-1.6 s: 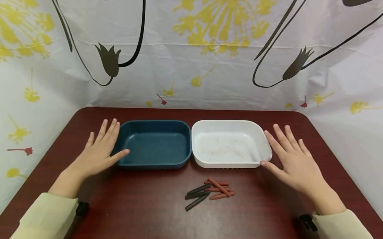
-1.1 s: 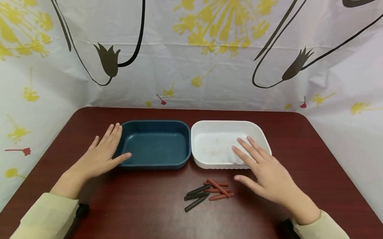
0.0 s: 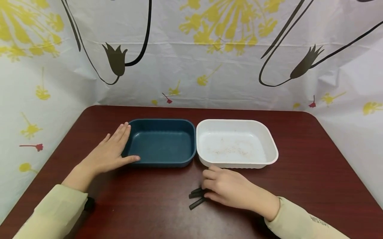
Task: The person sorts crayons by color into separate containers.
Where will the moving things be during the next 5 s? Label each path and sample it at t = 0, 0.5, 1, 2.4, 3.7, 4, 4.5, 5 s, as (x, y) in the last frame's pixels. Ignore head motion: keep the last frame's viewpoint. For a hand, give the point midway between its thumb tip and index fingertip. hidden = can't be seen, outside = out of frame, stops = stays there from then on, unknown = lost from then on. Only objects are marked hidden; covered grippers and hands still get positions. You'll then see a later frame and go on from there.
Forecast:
black crayon: (196, 195) (197, 194) (198, 193) (186, 176) (168, 147) (171, 151) stops
right hand: (208, 193) (211, 194) (213, 189) (196, 176) (176, 146) (177, 143) (196, 149) (202, 167)

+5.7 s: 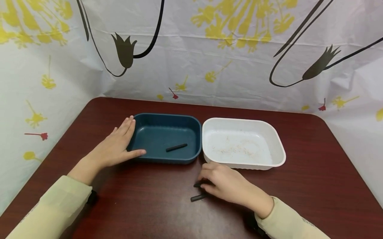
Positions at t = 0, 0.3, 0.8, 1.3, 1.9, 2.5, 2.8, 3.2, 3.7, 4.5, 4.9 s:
black crayon: (200, 185) (200, 185) (200, 185) (199, 186) (188, 175) (177, 150) (175, 148) (175, 152) (176, 153) (178, 156) (179, 158)
right hand: (203, 184) (204, 185) (204, 187) (200, 186) (190, 177) (180, 152) (177, 150) (175, 153) (177, 151) (193, 165) (199, 181)

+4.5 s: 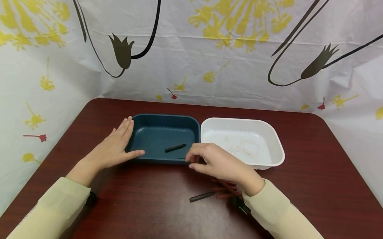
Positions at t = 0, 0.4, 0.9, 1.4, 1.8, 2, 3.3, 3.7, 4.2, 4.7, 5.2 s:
black crayon: (202, 196) (202, 196) (199, 197) (197, 196) (193, 187) (191, 183) (171, 150) (171, 150) (174, 156) stops
right hand: (191, 165) (197, 182) (203, 198) (202, 197) (197, 187) (194, 184) (173, 151) (173, 150) (179, 146) (210, 136) (247, 134)

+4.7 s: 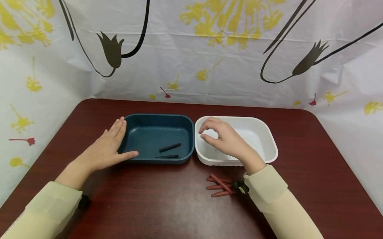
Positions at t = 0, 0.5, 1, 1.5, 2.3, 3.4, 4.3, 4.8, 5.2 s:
red crayon: (221, 183) (221, 183) (221, 183) (221, 183) (221, 183) (221, 183) (226, 187) (227, 185) (228, 168)
right hand: (204, 135) (241, 132) (258, 129) (260, 140) (261, 143) unknown

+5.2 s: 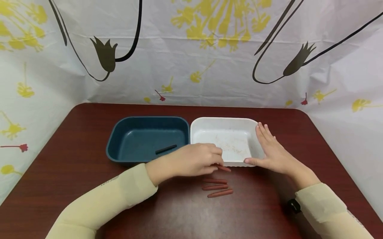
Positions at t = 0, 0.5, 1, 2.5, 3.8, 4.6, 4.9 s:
red crayon: (222, 167) (213, 148) (211, 147) (206, 151) stops
red crayon: (220, 193) (220, 193) (220, 193) (220, 193) (224, 194) (220, 170) (216, 157)
left hand: (223, 168) (215, 149) (215, 149) (219, 193) (220, 192) (217, 172) (215, 160)

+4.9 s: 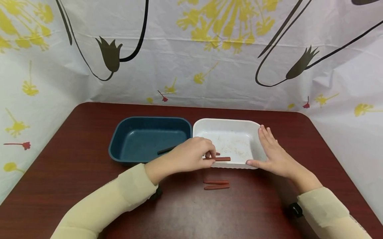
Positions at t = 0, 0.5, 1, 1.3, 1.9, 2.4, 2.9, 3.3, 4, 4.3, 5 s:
red crayon: (220, 159) (216, 151) (215, 157) stops
red crayon: (217, 187) (217, 187) (217, 187) (217, 187) (217, 187) (217, 187) (221, 186) (221, 189) (219, 180) (219, 167) (215, 146)
left hand: (218, 161) (214, 154) (216, 154) (220, 156) (218, 181) (215, 190) (215, 193) (211, 188) (209, 179) (210, 168) (211, 149)

